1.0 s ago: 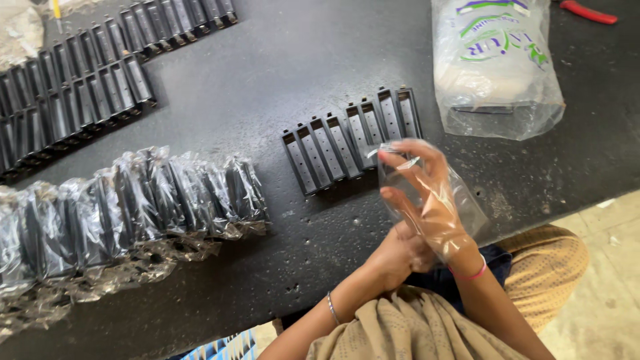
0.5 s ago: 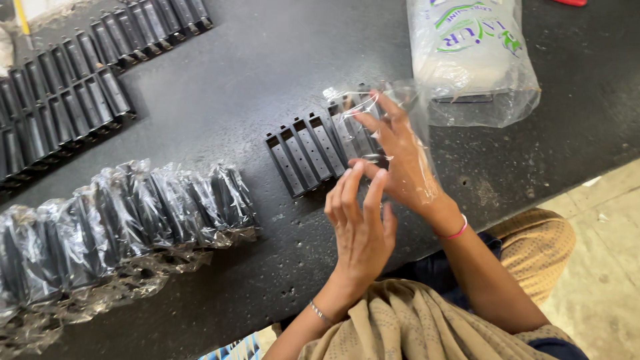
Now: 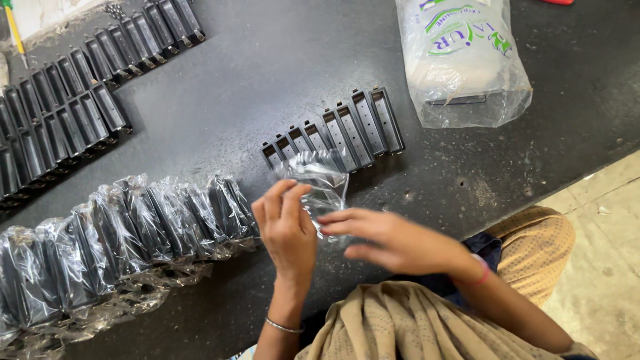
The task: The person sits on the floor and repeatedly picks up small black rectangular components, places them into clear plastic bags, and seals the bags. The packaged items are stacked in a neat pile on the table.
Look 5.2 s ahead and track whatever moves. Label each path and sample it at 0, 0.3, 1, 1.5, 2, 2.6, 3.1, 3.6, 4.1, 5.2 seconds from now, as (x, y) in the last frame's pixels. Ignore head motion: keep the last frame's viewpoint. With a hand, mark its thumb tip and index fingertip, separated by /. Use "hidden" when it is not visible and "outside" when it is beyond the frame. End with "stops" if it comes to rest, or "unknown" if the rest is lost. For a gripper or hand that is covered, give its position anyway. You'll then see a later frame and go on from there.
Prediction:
clear plastic bag: (315, 190) (326, 186) (356, 175) (428, 182) (435, 188) (431, 214) (436, 225) (436, 233) (416, 209) (392, 204)
black rectangular plastic component: (387, 121) (387, 121) (456, 214) (442, 189) (441, 189) (432, 215) (425, 228) (421, 225) (406, 221) (392, 217)
left hand: (301, 200)/(307, 185) (329, 194)/(336, 173) (388, 183)/(388, 163) (446, 236)/(462, 205) (459, 252)/(485, 221) (418, 212)/(433, 197) (426, 217)/(429, 209) (435, 209)/(414, 190) (396, 174)/(404, 183) (395, 189)/(387, 183)
right hand: (355, 242)/(333, 219) (392, 169)/(396, 144) (491, 207)/(490, 213) (457, 223)/(454, 219) (446, 233)/(443, 222) (455, 241)/(452, 229) (489, 221)/(485, 213) (478, 219)/(468, 214) (449, 217)/(450, 192) (415, 207)/(410, 197)

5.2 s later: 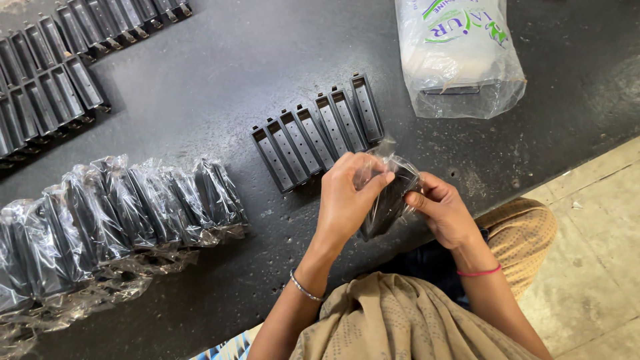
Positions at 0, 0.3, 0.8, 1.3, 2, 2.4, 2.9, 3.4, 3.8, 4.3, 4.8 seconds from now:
clear plastic bag: (385, 192) (389, 196) (396, 203) (389, 202) (391, 195) (386, 199) (393, 210) (402, 209) (404, 213) (396, 213) (398, 213)
black rectangular plastic component: (387, 203) (388, 208) (393, 211) (385, 207) (375, 205) (372, 207) (383, 214) (393, 218) stops
left hand: (389, 176)/(381, 170) (389, 180)/(378, 172) (393, 196)/(395, 182) (390, 207)/(391, 176) (390, 202)/(378, 189) (383, 202)/(384, 190) (387, 212)/(383, 201) (388, 215)/(403, 200) (389, 217)/(403, 204) (388, 216)/(397, 202) (396, 217)/(397, 200)
right hand: (407, 196)/(402, 186) (407, 201)/(399, 185) (409, 207)/(398, 186) (400, 213)/(390, 191) (416, 183)/(422, 180) (419, 197)/(412, 187) (407, 206)/(397, 184) (410, 193)/(402, 188) (412, 199)/(404, 192) (409, 215)/(398, 194) (408, 201)/(401, 194)

